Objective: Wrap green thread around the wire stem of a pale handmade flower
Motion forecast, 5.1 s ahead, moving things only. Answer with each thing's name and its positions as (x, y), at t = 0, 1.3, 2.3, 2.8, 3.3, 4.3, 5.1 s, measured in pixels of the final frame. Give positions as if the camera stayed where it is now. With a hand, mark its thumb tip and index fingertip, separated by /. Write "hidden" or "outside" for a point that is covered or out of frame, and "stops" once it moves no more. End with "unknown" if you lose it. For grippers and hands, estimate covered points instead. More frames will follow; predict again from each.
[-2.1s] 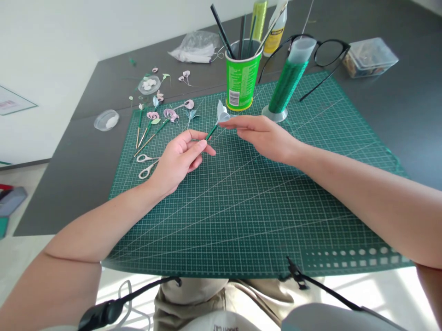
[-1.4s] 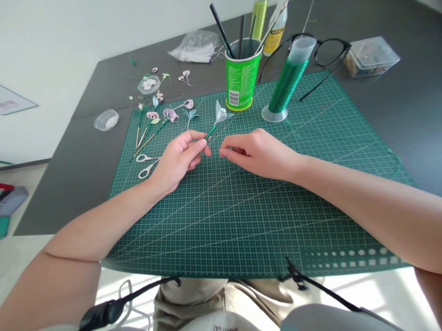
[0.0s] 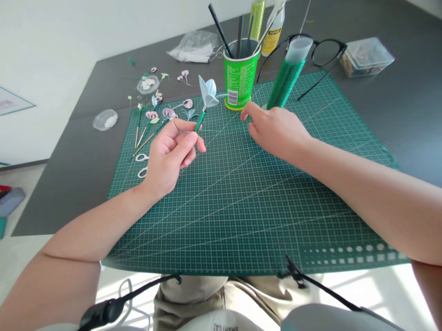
pale blue handmade flower on a green-wrapped stem: (203, 113) (210, 122) (239, 171) (238, 170) (238, 170) (238, 168) (238, 166)
left hand: (201, 133)/(196, 134) (207, 139)/(204, 137) (227, 177)/(224, 176) (224, 175)/(221, 175) (220, 172)/(218, 174) (224, 173)/(220, 172) (224, 171)/(220, 173)
right hand: (253, 125)/(244, 119) (223, 147)/(220, 155) (224, 131)/(216, 132) (225, 133)/(220, 137) (222, 141)/(220, 145) (220, 134)/(219, 135) (220, 136)/(219, 139)

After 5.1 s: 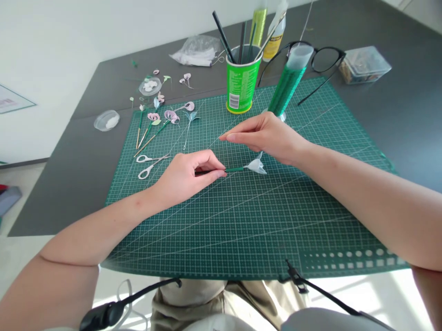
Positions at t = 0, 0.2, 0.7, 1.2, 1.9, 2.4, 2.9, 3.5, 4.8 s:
pale blue handmade flower on a green-wrapped stem: (240, 169) (239, 169) (240, 165) (235, 155) (222, 137) (227, 154) (240, 177) stops
left hand: (226, 174)/(221, 176) (225, 174)/(219, 174) (225, 172)/(222, 172) (218, 161)/(216, 164) (207, 146)/(211, 145) (214, 156)/(217, 160) (224, 177)/(226, 180) (223, 175)/(221, 179) (222, 177)/(220, 180)
right hand: (222, 139)/(221, 142) (222, 141)/(219, 142) (222, 141)/(220, 143) (224, 147)/(221, 149) (234, 189)/(227, 191) (240, 208)/(228, 211) (229, 126)/(221, 128) (230, 114)/(225, 118) (227, 127)/(221, 129)

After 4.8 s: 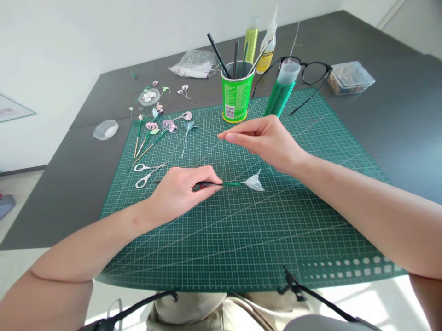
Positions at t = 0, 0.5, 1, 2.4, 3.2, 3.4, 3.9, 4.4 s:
right hand: (222, 138)/(217, 139) (222, 141)/(217, 142) (223, 139)/(216, 140) (220, 144)/(216, 145) (217, 146)/(216, 148) (220, 146)/(216, 148) stops

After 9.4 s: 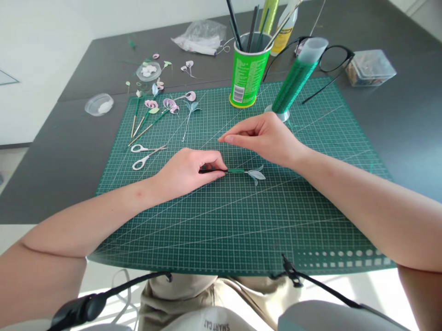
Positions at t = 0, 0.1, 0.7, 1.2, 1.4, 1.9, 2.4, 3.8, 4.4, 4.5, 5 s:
pale blue handmade flower on a green-wrapped stem: (239, 171) (239, 171) (240, 169) (240, 167) (240, 167) (240, 153) (228, 132) (231, 148) (243, 176) (243, 176) (245, 172)
left hand: (223, 174)/(222, 176) (222, 174)/(222, 176) (223, 175)/(221, 175) (223, 170)/(220, 171) (223, 170)/(219, 171) (225, 162)/(226, 148) (218, 149)/(220, 144) (218, 158)/(219, 162) (225, 178)/(231, 179) (226, 178)/(231, 179) (227, 176)/(227, 177)
right hand: (222, 140)/(219, 144) (222, 139)/(218, 144) (223, 139)/(219, 144) (223, 138)/(220, 144) (223, 139)/(220, 144) (225, 136)/(223, 141) (236, 114)/(240, 129) (224, 169)/(226, 179) (227, 122)/(224, 134) (229, 123)/(225, 134) (229, 128)/(226, 138)

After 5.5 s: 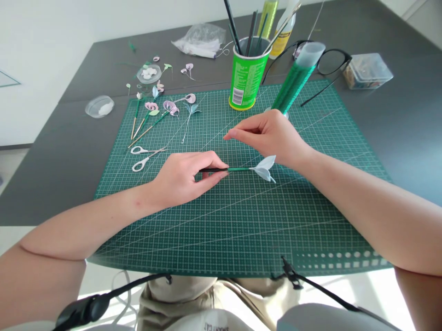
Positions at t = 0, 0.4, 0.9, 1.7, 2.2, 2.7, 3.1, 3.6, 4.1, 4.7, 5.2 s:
pale blue handmade flower on a green-wrapped stem: (244, 169) (234, 142) (223, 130) (231, 154) (236, 167) (238, 168) (239, 168) (240, 174) (241, 171) stops
left hand: (225, 172)/(223, 174) (216, 152)/(217, 142) (212, 144)/(215, 140) (216, 157)/(219, 164) (221, 170)/(227, 171) (221, 172)/(224, 176) (223, 170)/(221, 186) (224, 173)/(223, 187) (226, 175)/(226, 177) (226, 176)/(227, 177) (224, 172)/(223, 173)
right hand: (226, 133)/(229, 145) (223, 142)/(238, 151) (226, 167)/(221, 173) (228, 163)/(216, 173) (227, 133)/(213, 133) (230, 128)/(216, 130) (230, 125)/(216, 125) (229, 127)/(216, 130) (228, 127)/(220, 137) (226, 128)/(221, 138) (227, 132)/(222, 140)

